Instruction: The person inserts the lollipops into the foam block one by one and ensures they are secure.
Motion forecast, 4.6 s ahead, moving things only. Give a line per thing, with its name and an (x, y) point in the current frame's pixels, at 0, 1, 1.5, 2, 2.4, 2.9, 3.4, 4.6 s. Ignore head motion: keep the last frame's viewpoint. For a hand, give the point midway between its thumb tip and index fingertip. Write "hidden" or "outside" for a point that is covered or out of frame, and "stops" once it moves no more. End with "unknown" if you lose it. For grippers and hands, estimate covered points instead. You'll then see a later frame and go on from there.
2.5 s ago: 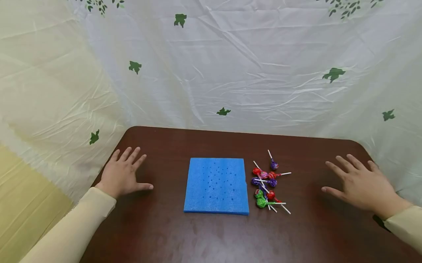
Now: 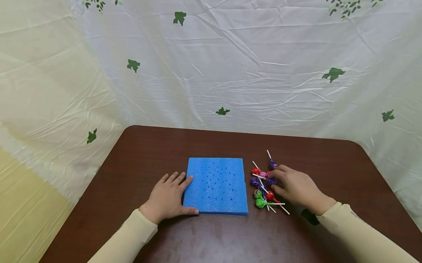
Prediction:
purple lollipop: (271, 181) (247, 161) (239, 157) (236, 155) (236, 156) (233, 156) (230, 159) (229, 163)
right hand: (275, 181) (250, 162) (244, 158) (241, 155) (240, 156) (237, 156) (233, 159) (232, 163)

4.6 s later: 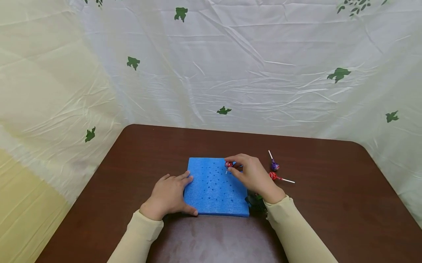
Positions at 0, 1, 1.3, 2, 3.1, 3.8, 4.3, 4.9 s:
purple lollipop: (275, 167) (275, 167) (275, 167) (275, 167) (275, 166) (276, 164) (275, 155) (260, 154)
right hand: (233, 164) (234, 162) (239, 161) (281, 151) (278, 165) (279, 163) (277, 155) (264, 155)

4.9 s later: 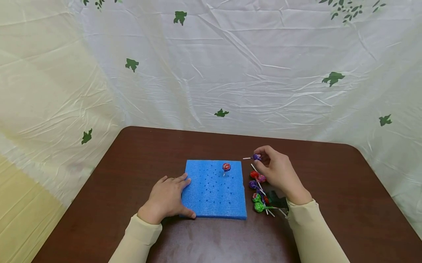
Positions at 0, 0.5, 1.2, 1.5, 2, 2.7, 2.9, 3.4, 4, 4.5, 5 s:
purple lollipop: (257, 157) (252, 158) (245, 160) (242, 162) (238, 166) stops
right hand: (261, 158) (255, 158) (250, 160) (247, 162) (242, 165) (240, 168) (240, 168) (241, 168) (256, 160) (262, 160) (270, 165)

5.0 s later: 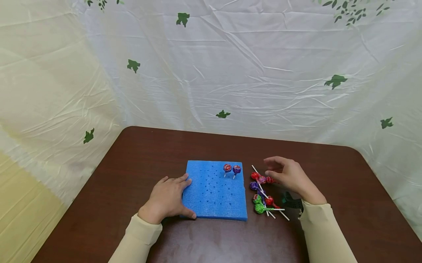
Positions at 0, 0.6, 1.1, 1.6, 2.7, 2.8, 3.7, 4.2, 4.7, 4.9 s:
red lollipop: (270, 180) (270, 179) (271, 172) (265, 160) (247, 165) (245, 167) (237, 172) (235, 174) (233, 177) (232, 177)
right hand: (271, 167) (273, 175) (273, 170) (268, 159) (251, 166) (249, 167) (242, 173) (240, 174) (237, 177) (237, 177)

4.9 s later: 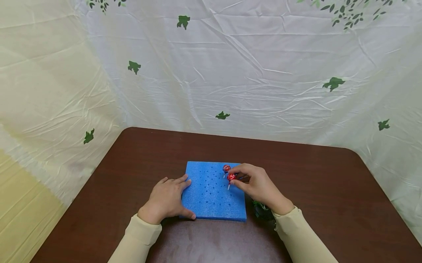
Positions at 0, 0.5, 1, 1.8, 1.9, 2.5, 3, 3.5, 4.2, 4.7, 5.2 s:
right hand: (236, 178) (236, 180) (236, 180) (236, 180) (237, 180) (251, 170) (263, 166) (265, 171) (265, 175) (265, 177) (267, 174)

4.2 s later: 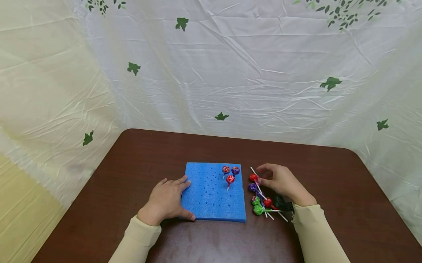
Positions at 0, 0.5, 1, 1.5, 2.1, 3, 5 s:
pink lollipop: (260, 180) (261, 179) (263, 175) (263, 165) (260, 162) (255, 163) (238, 182)
right hand: (264, 175) (264, 177) (266, 174) (266, 164) (263, 161) (258, 164) (243, 182)

